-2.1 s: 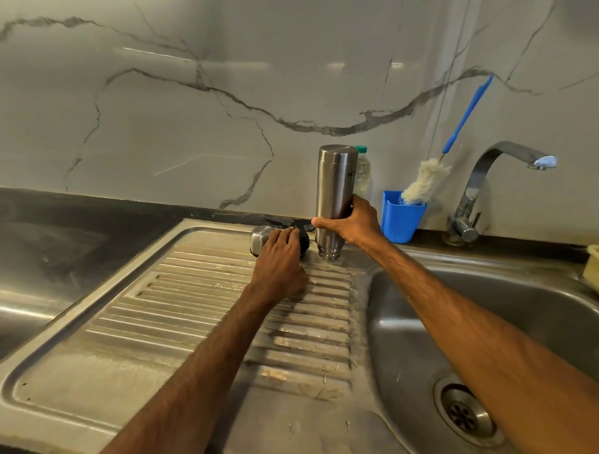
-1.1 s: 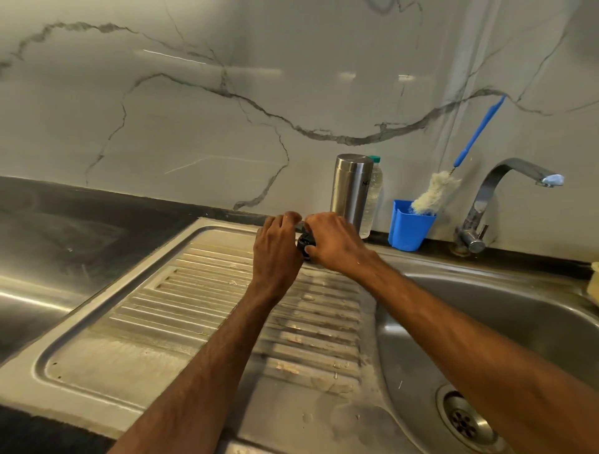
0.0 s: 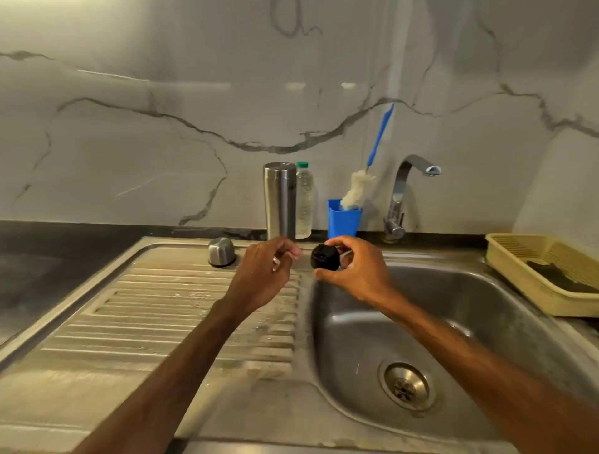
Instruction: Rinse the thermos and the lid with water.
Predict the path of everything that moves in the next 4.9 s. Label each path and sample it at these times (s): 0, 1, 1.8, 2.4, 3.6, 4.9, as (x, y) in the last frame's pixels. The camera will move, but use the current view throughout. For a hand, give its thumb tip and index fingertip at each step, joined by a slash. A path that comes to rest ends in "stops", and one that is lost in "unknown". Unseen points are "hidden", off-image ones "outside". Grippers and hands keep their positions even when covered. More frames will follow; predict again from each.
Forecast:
black thermos stopper: (325, 257) (399, 276) (398, 277) (397, 277) (401, 274) (400, 271)
left hand: (287, 254)/(298, 254) (407, 219)/(394, 226) (399, 224)/(394, 232) (383, 260)/(385, 262) (392, 283)/(399, 283) (382, 273)/(394, 278)
right hand: (313, 274)/(325, 246) (390, 287)/(397, 277) (389, 288)/(395, 275) (389, 288)/(395, 272) (398, 290)/(403, 269) (398, 282)/(407, 263)

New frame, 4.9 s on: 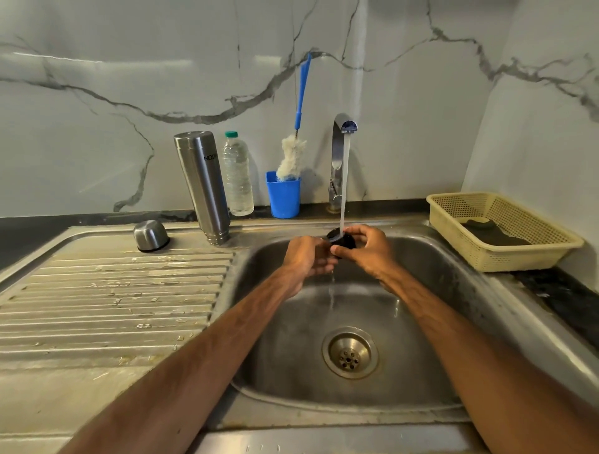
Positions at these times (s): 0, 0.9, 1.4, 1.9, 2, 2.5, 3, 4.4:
left hand: (317, 244)/(331, 248) (313, 236)/(329, 235) (321, 232)/(333, 244) (329, 240)/(334, 242) (333, 244)/(332, 234) (330, 240)/(334, 243) (332, 248)/(336, 256) (328, 238)/(326, 261)
right hand: (332, 251)/(344, 231) (333, 252)/(344, 232) (334, 250)/(345, 229) (333, 261)/(338, 238) (333, 262)/(336, 243) (326, 260)/(340, 233) (332, 247)/(341, 226) (325, 268)/(330, 247)

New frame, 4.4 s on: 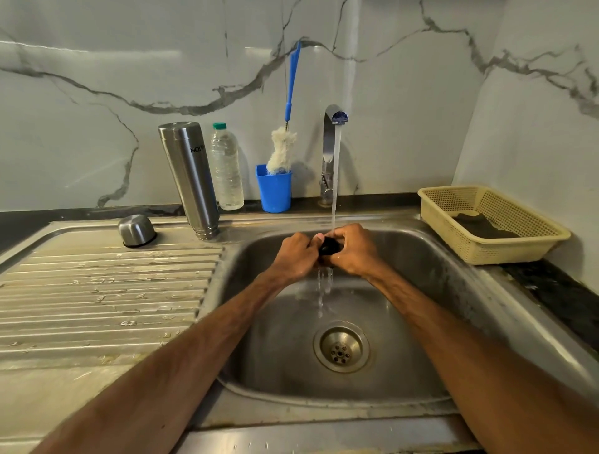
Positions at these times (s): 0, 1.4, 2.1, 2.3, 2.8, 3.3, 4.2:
black thermos stopper: (328, 246) (337, 239) (333, 232) (330, 246) (328, 250) (334, 249) (331, 237)
left hand: (319, 232)/(317, 255) (319, 240)/(328, 249) (318, 231)/(323, 227) (320, 227)/(327, 234) (328, 220)/(315, 240) (326, 219)/(317, 239) (317, 234)/(323, 237)
right hand: (316, 263)/(321, 241) (328, 255)/(336, 232) (324, 245)/(334, 228) (322, 238)/(322, 242) (330, 235)/(318, 247) (335, 226)/(322, 248) (319, 251)/(329, 228)

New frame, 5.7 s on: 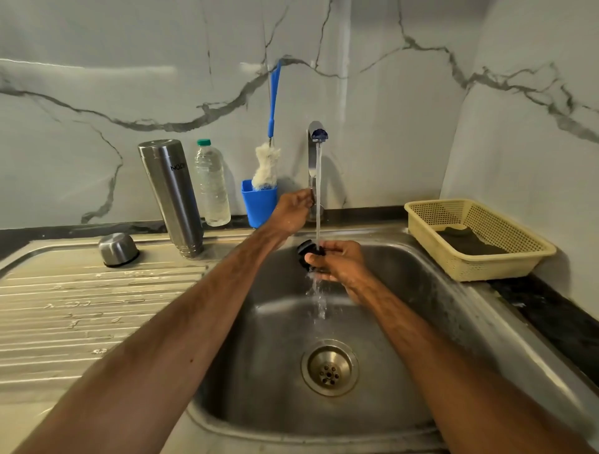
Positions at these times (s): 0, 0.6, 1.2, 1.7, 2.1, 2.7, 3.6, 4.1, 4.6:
black thermos stopper: (310, 254) (304, 264) (300, 265) (299, 280) (300, 289) (296, 293) (158, 233) (153, 247) (156, 246)
left hand: (307, 217)/(317, 199) (274, 260)/(290, 242) (252, 288)/(258, 260) (254, 287)/(259, 260) (255, 291)/(263, 266) (253, 292)/(265, 274) (102, 253)/(83, 234) (103, 269)/(99, 240) (94, 264)/(75, 236)
right hand: (306, 261)/(312, 248) (294, 256)/(299, 257) (279, 272)/(289, 254) (280, 285)/(289, 271) (284, 288)/(295, 289) (277, 277)/(294, 293) (135, 247)/(144, 231) (141, 243)/(133, 238) (124, 245)/(127, 233)

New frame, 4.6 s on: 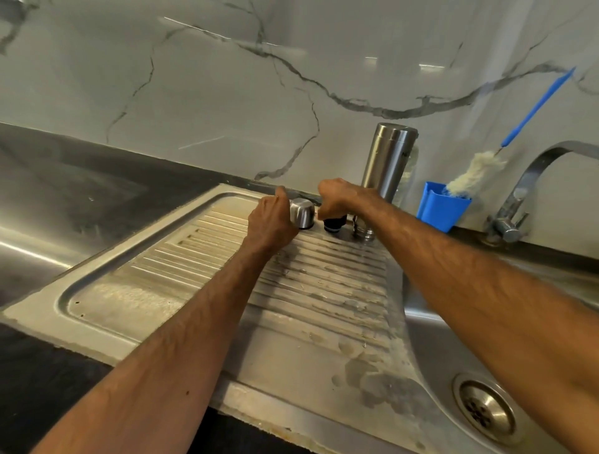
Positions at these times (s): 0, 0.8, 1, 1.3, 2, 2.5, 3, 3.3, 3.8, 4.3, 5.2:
steel cup lid: (300, 212) (320, 195) (399, 230) (497, 278) (520, 296) (509, 296) (513, 296) (505, 296) (505, 295) (508, 291) (510, 279)
chrome faucet handle: (511, 231) (511, 231) (511, 231) (511, 231) (517, 228) (517, 230) (517, 232) (519, 233) (524, 235) stops
left hand: (291, 221)/(282, 192) (277, 174)/(278, 202) (331, 170)/(323, 204) (452, 225)/(431, 242) (522, 219)/(505, 218) (519, 221)/(507, 216) (512, 220)/(506, 219) (513, 218)/(507, 222) (468, 269)/(471, 275) (501, 309)/(504, 301) (527, 316)/(515, 291)
right hand: (318, 213)/(321, 202) (308, 209)/(332, 177) (384, 246)/(403, 207) (488, 290)/(503, 269) (511, 306)/(544, 295) (502, 307)/(525, 290) (503, 308)/(537, 296) (497, 307)/(517, 289) (500, 302)/(519, 288) (504, 298)/(522, 279) (516, 279)/(515, 287)

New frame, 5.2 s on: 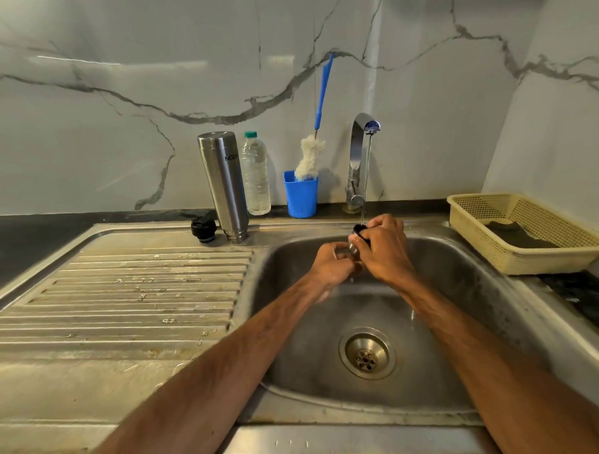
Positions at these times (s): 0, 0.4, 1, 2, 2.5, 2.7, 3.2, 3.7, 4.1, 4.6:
steel cup lid: (359, 239) (362, 227) (360, 227) (365, 229) (372, 234) (367, 234) (369, 237) (357, 243) (354, 232) (362, 227)
left hand: (365, 268)/(359, 249) (357, 268)/(349, 245) (355, 276)/(349, 254) (370, 218)/(376, 232) (386, 236)/(366, 231) (381, 235)/(369, 234) (374, 248)/(365, 218) (367, 259)/(363, 229) (356, 220)/(358, 225) (349, 219)/(360, 215)
right hand: (352, 239)/(357, 246) (355, 246)/(354, 247) (363, 243)/(354, 236) (371, 234)/(364, 237) (382, 241)/(367, 239) (376, 224)/(361, 236) (365, 223)/(353, 230) (357, 219)/(353, 229) (360, 215)/(346, 224) (363, 227)/(358, 234)

